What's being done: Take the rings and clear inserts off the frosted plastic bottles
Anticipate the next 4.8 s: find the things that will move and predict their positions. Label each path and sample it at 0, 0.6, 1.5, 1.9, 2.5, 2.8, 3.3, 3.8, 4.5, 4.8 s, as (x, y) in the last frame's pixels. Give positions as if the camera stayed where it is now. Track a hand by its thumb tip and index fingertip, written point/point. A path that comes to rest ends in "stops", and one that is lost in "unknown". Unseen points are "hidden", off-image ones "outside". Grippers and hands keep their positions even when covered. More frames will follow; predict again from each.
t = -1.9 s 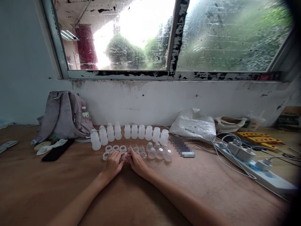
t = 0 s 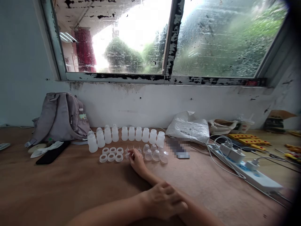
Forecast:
frosted plastic bottle: (115, 136) (115, 136) (115, 136) (117, 136) (133, 170) (133, 168) (137, 176) (137, 187) (136, 192) (134, 195)
clear dome cap: (115, 127) (115, 127) hidden hidden (131, 156) (134, 153) (148, 168) (151, 179) (152, 183) (152, 184)
white plastic ring: (115, 130) (115, 130) hidden hidden (131, 160) (134, 158) (144, 171) (147, 181) (148, 185) (147, 187)
left hand: (178, 213)/(183, 208) (182, 222)/(187, 220) (119, 130)/(120, 124) (119, 129)/(118, 126) (134, 163)/(134, 155) (138, 171)/(131, 151) (137, 184)/(139, 173) (134, 199)/(136, 191) (140, 205)/(139, 195) (139, 208)/(139, 198)
right hand: (131, 156)/(128, 153) (132, 156)/(129, 154) (142, 157)/(139, 157) (147, 158)/(144, 158) (148, 157)/(146, 158) (148, 157)/(146, 156) (145, 164)/(147, 167) (151, 169)/(158, 180) (152, 170)/(158, 183) (150, 171)/(157, 184)

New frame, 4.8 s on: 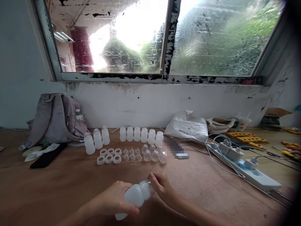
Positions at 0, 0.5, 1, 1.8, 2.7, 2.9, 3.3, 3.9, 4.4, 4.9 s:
frosted plastic bottle: (132, 198) (132, 195) (135, 199) (105, 189) (122, 182) (125, 178) (136, 171) (129, 173) (132, 175) (125, 155)
clear dome cap: (151, 186) (150, 184) (151, 188) (173, 156) (167, 161) (167, 161) (167, 164) stops
white plastic ring: (145, 190) (145, 187) (147, 191) (117, 173) (131, 169) (133, 165) (140, 159) (133, 155) (138, 159) (143, 147)
clear silicone nipple insert: (150, 186) hidden hidden (121, 168) (134, 164) (136, 161) (142, 154) (134, 149) (139, 153) (146, 144)
left hand: (137, 213)/(137, 202) (139, 209)/(138, 200) (141, 215)/(140, 205) (117, 189)/(115, 188) (131, 184)/(130, 180) (134, 180)/(131, 175) (143, 174)/(142, 167) (131, 168)/(138, 168) (133, 165)/(142, 167) (128, 159)/(126, 148)
right hand: (149, 173)/(156, 186) (144, 173)/(153, 185) (144, 180)/(154, 191) (169, 156)/(172, 161) (164, 163)/(167, 157) (160, 156)/(163, 154) (135, 154)/(142, 159) (142, 147)/(143, 150) (141, 149)/(140, 151) (147, 140)/(144, 141)

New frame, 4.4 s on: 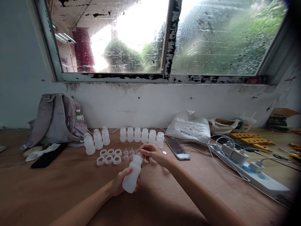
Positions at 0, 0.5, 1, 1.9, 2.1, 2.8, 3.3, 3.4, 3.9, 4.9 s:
frosted plastic bottle: (132, 177) (125, 156) (115, 138) (116, 135) stops
frosted plastic bottle: (106, 138) (106, 138) (106, 138) (106, 138) (106, 138) (106, 138) (106, 138) (106, 138) (109, 137) (135, 152)
white plastic ring: (137, 160) (143, 148) (139, 174) (134, 166) (130, 171) (98, 172) stops
clear silicone nipple insert: (139, 154) (146, 145) (139, 169) (135, 165) (133, 170) (126, 164) stops
clear dome cap: (104, 129) (104, 129) (104, 129) (104, 129) (104, 129) (104, 129) (104, 129) (104, 129) (114, 133) (141, 146)
white plastic ring: (105, 132) (105, 132) (105, 132) (105, 132) (105, 132) (105, 132) (105, 132) (105, 132) (114, 136) (140, 148)
left hand: (133, 167)/(142, 168) (128, 160)/(126, 149) (118, 139)/(113, 133) (130, 166)/(132, 157) (132, 178)/(132, 168) (99, 175)/(98, 170) (105, 153)/(104, 146) (106, 140)/(106, 134) (111, 127)/(109, 125) (140, 156)/(137, 149)
right hand: (141, 150)/(140, 152) (147, 141)/(144, 142) (141, 168)/(137, 170) (137, 169)/(135, 167) (136, 171)/(134, 169) (128, 167)/(127, 162) (128, 166)/(126, 160) (129, 166)/(126, 159) (131, 158)/(129, 153) (139, 140)/(141, 145)

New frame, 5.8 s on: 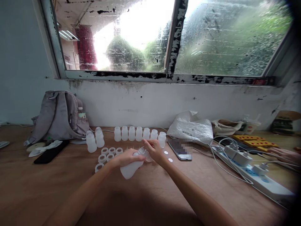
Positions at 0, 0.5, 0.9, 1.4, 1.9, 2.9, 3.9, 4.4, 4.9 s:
frosted plastic bottle: (131, 166) (121, 162) (118, 161) (120, 159) (132, 157) (128, 154) (127, 153) (116, 139) (111, 138)
clear dome cap: (145, 151) (157, 143) (157, 158) (159, 165) stops
white plastic ring: (142, 154) (135, 151) (132, 149) (132, 152) (139, 157) (137, 150) (136, 147) (144, 145) (144, 155)
clear silicone nipple insert: hidden (140, 148) (137, 146) (137, 150) (143, 157) (141, 148) (141, 145) (147, 142) (145, 150)
left hand: (146, 158)/(143, 164) (138, 157)/(135, 159) (135, 156)/(130, 156) (135, 162)/(129, 156) (130, 160)/(134, 153) (135, 160)/(132, 153) (134, 156)/(135, 147) (120, 136)/(119, 129) (113, 135)/(114, 130)
right hand: (144, 140)/(151, 149) (153, 138)/(156, 142) (160, 165)/(156, 158) (159, 167)/(157, 160) unknown

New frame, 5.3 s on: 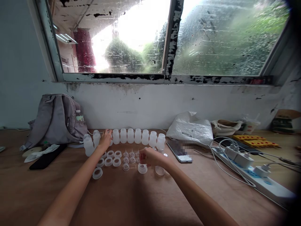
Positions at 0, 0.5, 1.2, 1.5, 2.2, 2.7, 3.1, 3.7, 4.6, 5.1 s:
frosted plastic bottle: (97, 140) (97, 140) (97, 140) (97, 140) (97, 140) (97, 140) (97, 140) (97, 140) (98, 145) (113, 155)
white plastic ring: (142, 168) (141, 172) (133, 170) (128, 177) (119, 179) (109, 173) (106, 172) stops
clear silicone nipple insert: (142, 163) (141, 167) (135, 166) (131, 175) (134, 168) stops
clear dome cap: (96, 132) (96, 132) (96, 132) (96, 132) (96, 132) (96, 132) (96, 132) (96, 132) (102, 133) (108, 134)
white plastic ring: (96, 136) (96, 136) (96, 136) (96, 136) (96, 136) (96, 136) (96, 136) (96, 136) (104, 137) (109, 139)
left hand: (110, 137)/(112, 133) (111, 137)/(111, 131) (126, 160)/(129, 153) (130, 186)/(131, 174) (122, 182)/(122, 175) (110, 176)/(113, 164) (108, 173)/(115, 161) (111, 171)/(114, 159) (102, 131)/(101, 126) (113, 139)/(114, 133)
right hand: (143, 163)/(144, 162) (144, 174)/(140, 168) (137, 170)/(136, 166) (132, 175)/(133, 174) (135, 172)/(138, 171) (136, 167)/(136, 166) (136, 168)/(135, 166) (134, 168)/(134, 166) (137, 168)/(135, 164) (142, 172)/(140, 172)

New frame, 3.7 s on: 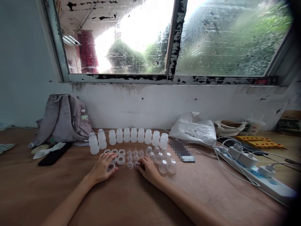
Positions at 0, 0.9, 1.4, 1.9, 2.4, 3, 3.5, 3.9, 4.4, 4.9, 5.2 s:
frosted plastic bottle: (102, 141) (104, 142) (118, 143) (135, 170) (146, 184) (124, 180) (131, 187) (148, 189) (135, 194) stops
clear dome cap: (101, 131) (108, 132) (114, 132) (133, 157) (156, 169) (158, 162) (156, 166) hidden hidden hidden hidden
white plastic ring: (101, 134) (109, 135) (116, 136) (134, 162) (153, 174) (126, 164) (136, 173) (154, 177) (145, 173) stops
clear silicone nipple insert: hidden hidden hidden hidden hidden (128, 159) (139, 167) (157, 173) (149, 167) stops
left hand: (116, 167)/(119, 156) (107, 130)/(106, 125) (119, 137)/(120, 131) (139, 171)/(132, 152) (141, 197)/(146, 184) (130, 180)/(128, 176) (138, 192)/(136, 184) (155, 200)/(155, 186) (135, 181)/(147, 191) (137, 185)/(148, 188) (138, 187)/(150, 189)
right hand: (138, 166)/(138, 164) (141, 166)/(139, 162) (146, 169)/(144, 169) (146, 169)/(144, 169) (160, 160)/(164, 171) (155, 162)/(154, 156) (148, 170)/(146, 167) (148, 172)/(154, 178) (148, 173)/(145, 164) (151, 164)/(152, 168) (151, 165)/(151, 168)

